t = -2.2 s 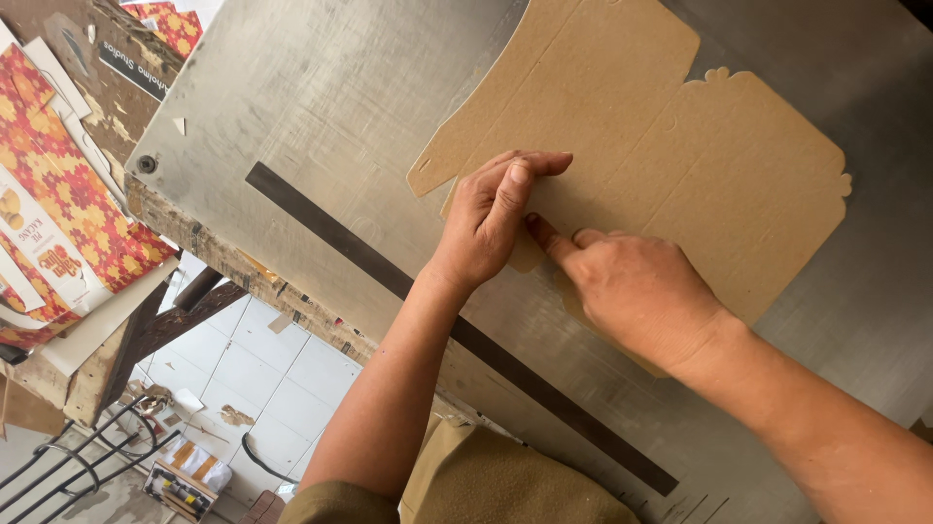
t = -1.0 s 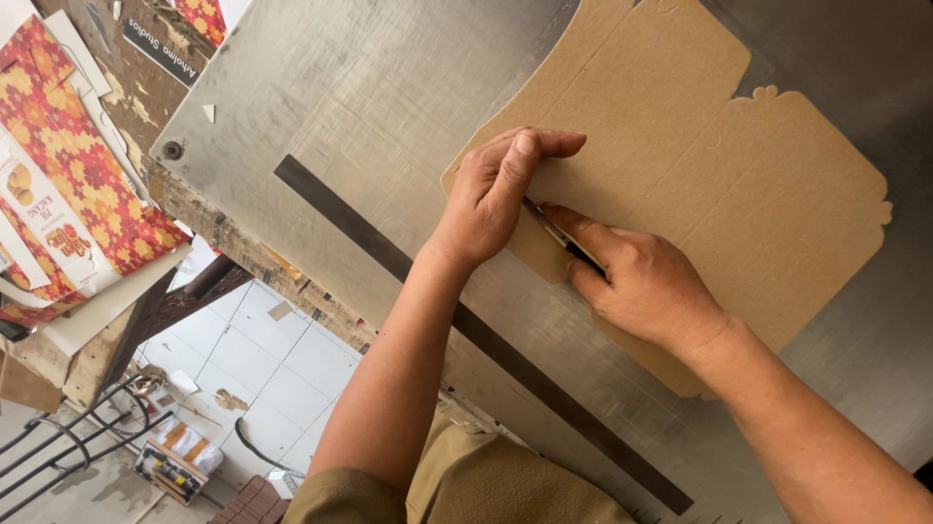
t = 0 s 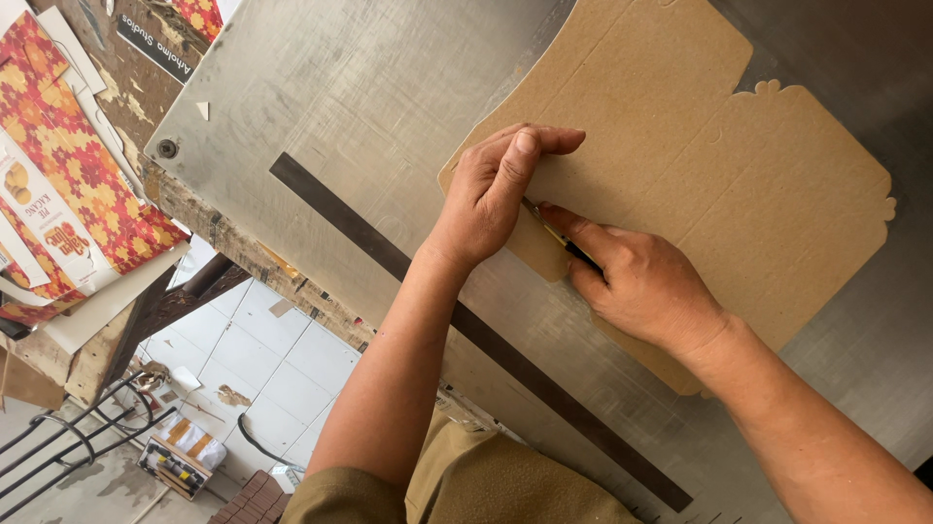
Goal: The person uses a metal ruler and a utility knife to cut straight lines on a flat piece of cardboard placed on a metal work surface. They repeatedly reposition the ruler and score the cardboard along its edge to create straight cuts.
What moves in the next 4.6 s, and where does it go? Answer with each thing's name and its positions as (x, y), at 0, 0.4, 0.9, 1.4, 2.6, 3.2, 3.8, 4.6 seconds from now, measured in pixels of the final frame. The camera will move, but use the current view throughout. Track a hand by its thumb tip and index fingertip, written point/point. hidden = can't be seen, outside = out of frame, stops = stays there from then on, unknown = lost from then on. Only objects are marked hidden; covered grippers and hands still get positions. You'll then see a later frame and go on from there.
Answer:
dark metal ruler: (481, 333) (481, 333) (481, 333) (481, 333) (497, 333) (519, 298) (512, 293) (512, 293)
yellow and black utility knife: (571, 247) (572, 247) hidden hidden (670, 434) (666, 425) (701, 369) (557, 230)
left hand: (530, 135)/(579, 139) (530, 135)/(579, 139) (530, 136)/(577, 140) (527, 135)/(575, 140) (451, 306)/(412, 256) (491, 271)/(477, 213) (498, 132)/(548, 125) (489, 133)/(542, 129)
right hand: (580, 264)/(543, 209) (582, 266)/(545, 208) (586, 257)/(544, 211) (590, 259)/(554, 206) (661, 456)/(673, 418) (652, 450)/(666, 417) (690, 396)/(687, 345) (573, 248)/(533, 194)

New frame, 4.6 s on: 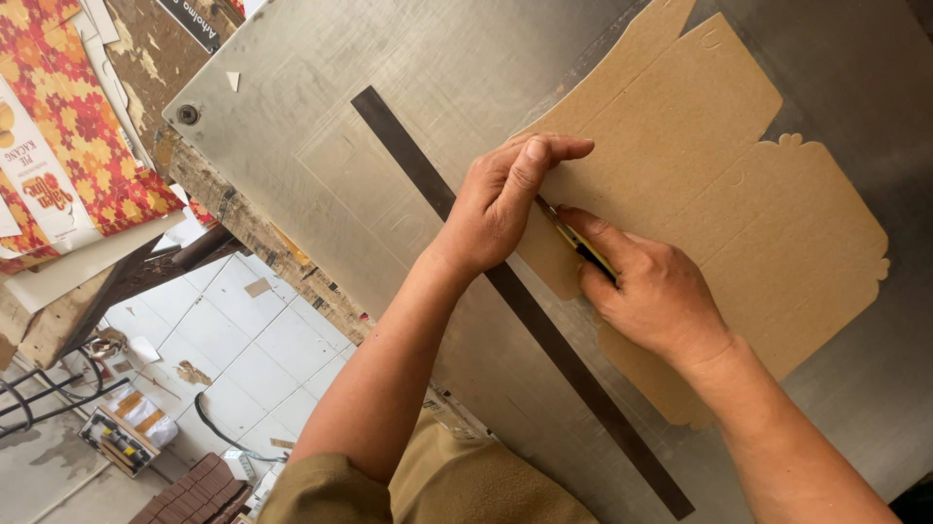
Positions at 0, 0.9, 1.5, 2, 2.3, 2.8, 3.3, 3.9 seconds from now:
dark metal ruler: (522, 303) (522, 303) (522, 303) (522, 303) (522, 303) (513, 297) (544, 274) (557, 267)
yellow and black utility knife: (582, 247) (580, 249) (579, 248) (629, 351) (653, 400) (685, 467) (705, 454) (732, 437)
left hand: (541, 145)/(588, 147) (543, 144)/(588, 149) (543, 144)/(588, 149) (542, 144)/(588, 147) (542, 142)/(586, 147) (484, 268)/(454, 212) (525, 259)/(466, 187) (540, 246)/(476, 179)
right hand: (594, 267)/(562, 209) (594, 267)/(561, 212) (593, 268)/(559, 215) (589, 273)/(552, 213) (590, 268)/(553, 211) (652, 484)/(681, 450) (674, 467)/(687, 442) (692, 454)/(709, 437)

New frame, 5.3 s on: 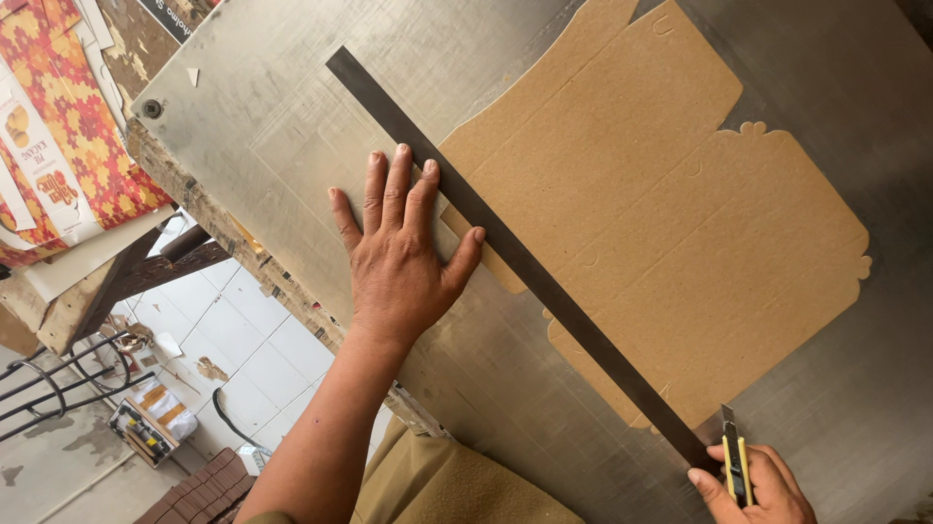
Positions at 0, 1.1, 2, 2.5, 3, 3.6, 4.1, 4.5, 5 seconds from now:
dark metal ruler: (523, 263) (522, 264) (530, 268) (530, 271) (524, 269) (523, 268) (523, 268) (527, 273) (533, 279)

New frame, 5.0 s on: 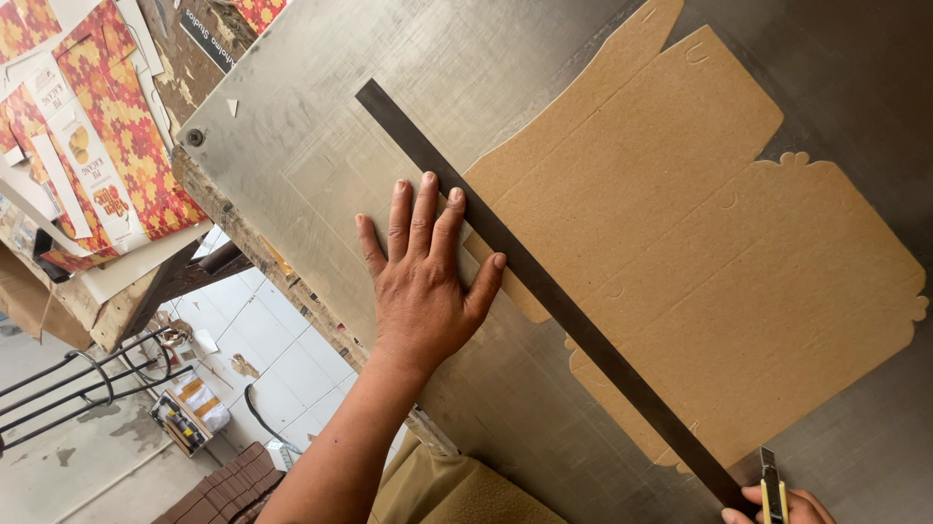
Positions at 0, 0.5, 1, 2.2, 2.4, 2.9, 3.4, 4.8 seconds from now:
yellow and black utility knife: (773, 493) (768, 497) (764, 500) (759, 500) (761, 495) (763, 492) (761, 496) (793, 475)
left hand: (500, 255)/(457, 194) (501, 255)/(462, 197) (501, 254)/(464, 198) (503, 255)/(465, 200) (503, 255)/(466, 198) (504, 256)/(467, 197) (505, 256)/(469, 201) (555, 300)/(499, 230)
right hand: (724, 516)/(741, 492) (725, 515)/(743, 492) (723, 512)/(739, 492) (724, 516)/(738, 490) (722, 514)/(736, 488) (721, 514)/(738, 488) (722, 515)/(737, 489) (761, 499)/(780, 427)

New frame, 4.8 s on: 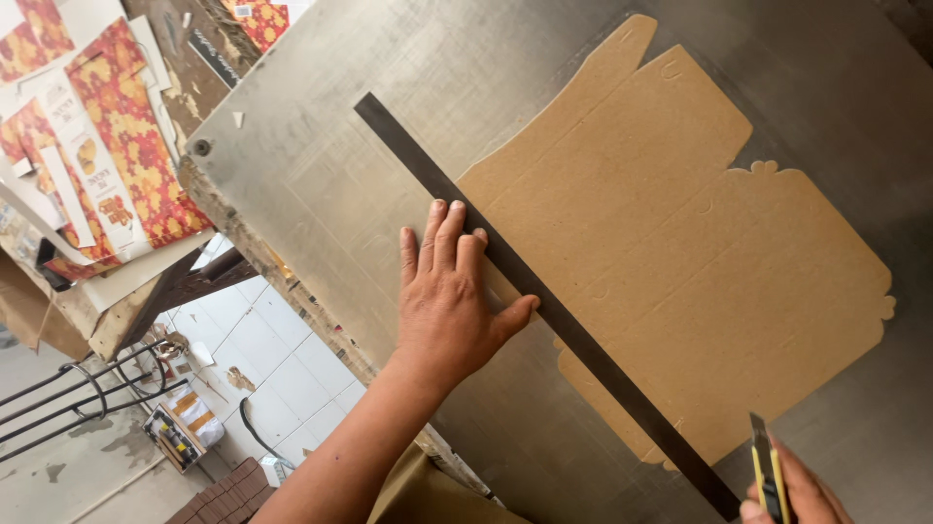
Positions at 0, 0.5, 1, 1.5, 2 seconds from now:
dark metal ruler: (551, 309) (547, 311) (545, 310) (543, 309) (532, 301)
yellow and black utility knife: (768, 473) (522, 258) (514, 258) (506, 250) (568, 319)
right hand: (738, 497)/(756, 427) (538, 288)/(509, 228) (530, 286)/(498, 230) (552, 305)/(510, 247) (607, 376)/(576, 317)

